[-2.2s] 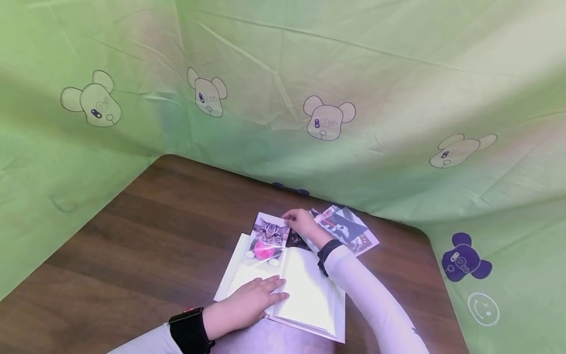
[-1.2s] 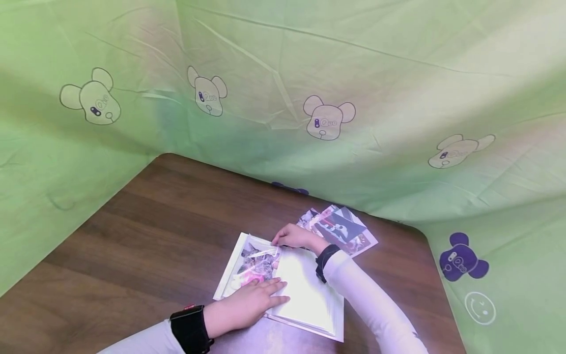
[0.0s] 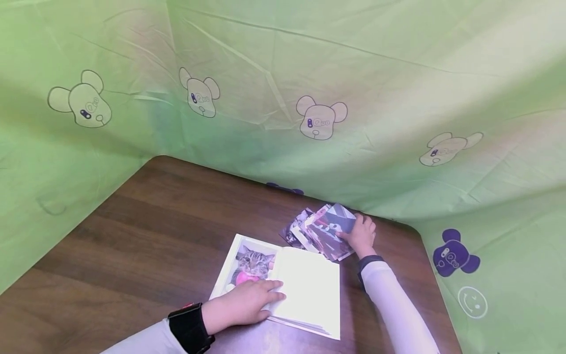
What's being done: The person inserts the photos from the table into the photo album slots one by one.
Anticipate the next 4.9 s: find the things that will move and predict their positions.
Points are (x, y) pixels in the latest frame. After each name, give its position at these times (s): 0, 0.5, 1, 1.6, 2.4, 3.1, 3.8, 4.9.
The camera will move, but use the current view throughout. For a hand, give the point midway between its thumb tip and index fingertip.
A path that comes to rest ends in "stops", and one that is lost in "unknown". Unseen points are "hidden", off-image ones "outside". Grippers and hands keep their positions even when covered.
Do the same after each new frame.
dark gray photo of black-and-white animal: (333, 229) (334, 229) (325, 223) (316, 223) (315, 223) (313, 235) (308, 234) (302, 245)
left hand: (278, 313) (297, 305) (301, 305) (301, 304) (301, 304) (301, 303) (306, 307) (305, 321)
right hand: (352, 227) (354, 224) (336, 236) (318, 238) (318, 237) (321, 249) (322, 240) (316, 223)

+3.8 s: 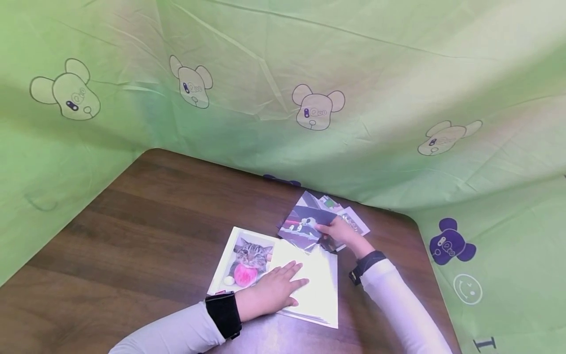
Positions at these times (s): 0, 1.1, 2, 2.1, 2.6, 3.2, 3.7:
dark gray photo of black-and-white animal: (306, 227) (300, 237) (295, 276) (296, 276) (296, 276) hidden hidden
photo of white hamster: (351, 223) (351, 223) (351, 223) (351, 223) (337, 230) (325, 224) (283, 202)
left hand: (304, 300) (303, 313) (305, 312) (305, 313) (305, 306) (248, 278) (256, 282)
right hand: (319, 232) (314, 215) (312, 252) (312, 252) (353, 235) (340, 229) (297, 214)

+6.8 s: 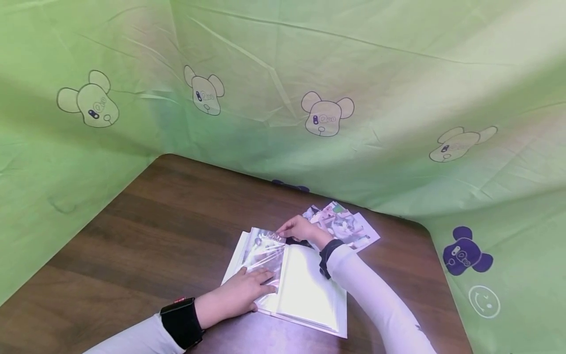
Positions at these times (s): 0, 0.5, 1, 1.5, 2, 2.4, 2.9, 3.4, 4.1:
pink photo of gray-and-white cat: (345, 227) (345, 227) (345, 227) (335, 228) (339, 211) (323, 219) (322, 225) (319, 233) hidden
left hand: (265, 306) (263, 306) (285, 297) (314, 301) stops
right hand: (278, 238) (281, 241) (359, 237) (353, 229) (340, 231) (326, 237) (327, 242) (330, 253) unknown

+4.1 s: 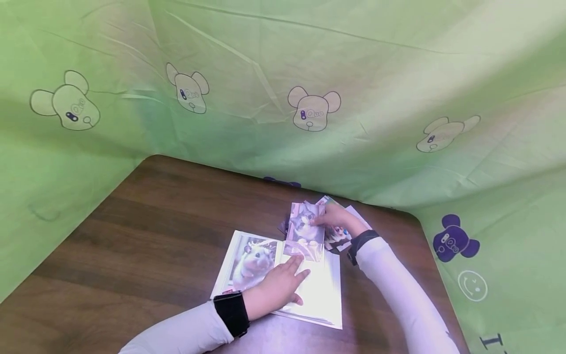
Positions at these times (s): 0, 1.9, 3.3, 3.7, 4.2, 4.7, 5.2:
blue photo of hamster in sunglasses: (338, 233) (335, 230) (311, 217) (280, 198) (267, 208) (267, 220) (263, 226)
left hand: (307, 294) (250, 280) (262, 282) (259, 278) (260, 280) (260, 282) (263, 302)

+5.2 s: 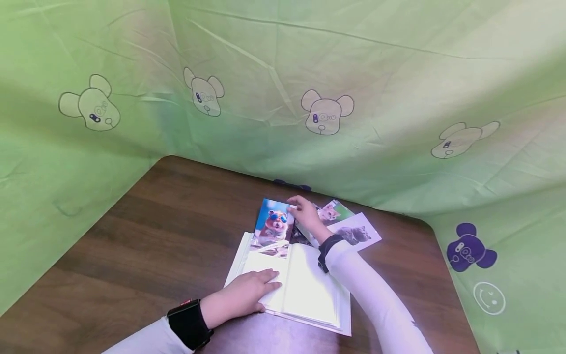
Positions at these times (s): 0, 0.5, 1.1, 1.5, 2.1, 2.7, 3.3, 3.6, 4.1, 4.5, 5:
blue photo of hamster in sunglasses: (273, 227) (267, 254) (263, 266) stops
white photo of gray cat: (353, 234) (353, 234) (353, 234) (353, 234) (352, 234) (356, 233) (336, 215) (328, 219) (328, 219) (327, 225) (317, 232)
left hand: (271, 304) (272, 305) (272, 305) (273, 306) (279, 299) (317, 299) stops
right hand: (287, 210) (282, 235) (279, 247) (322, 235) (377, 240) (379, 231) (350, 225) (341, 230) (342, 229) (341, 234) (331, 242)

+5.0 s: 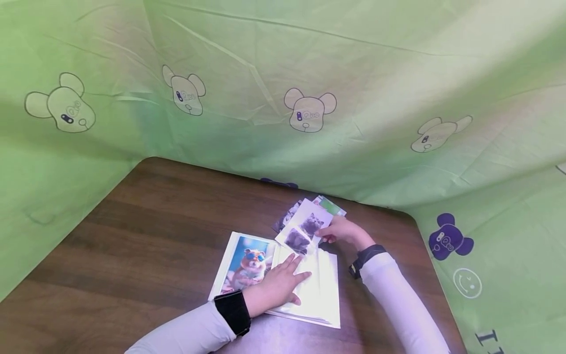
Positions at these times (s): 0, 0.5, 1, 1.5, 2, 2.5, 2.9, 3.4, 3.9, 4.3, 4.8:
white photo of gray cat: (304, 229) (308, 226) (304, 230) (302, 250) (299, 271) (293, 271) hidden hidden hidden hidden hidden
green photo of orange kitten: (326, 208) (326, 208) (326, 208) (326, 208) (326, 208) (326, 208) (320, 220) (318, 217) (314, 217) (287, 201) (264, 207)
left hand: (307, 295) (307, 293) (299, 310) (294, 312) (295, 311) (295, 297) (256, 278) (221, 288) (257, 286) stops
right hand: (319, 238) (322, 231) (316, 211) (312, 226) (310, 246) (300, 232) (319, 218) (337, 216) (329, 219) (299, 212) (275, 219)

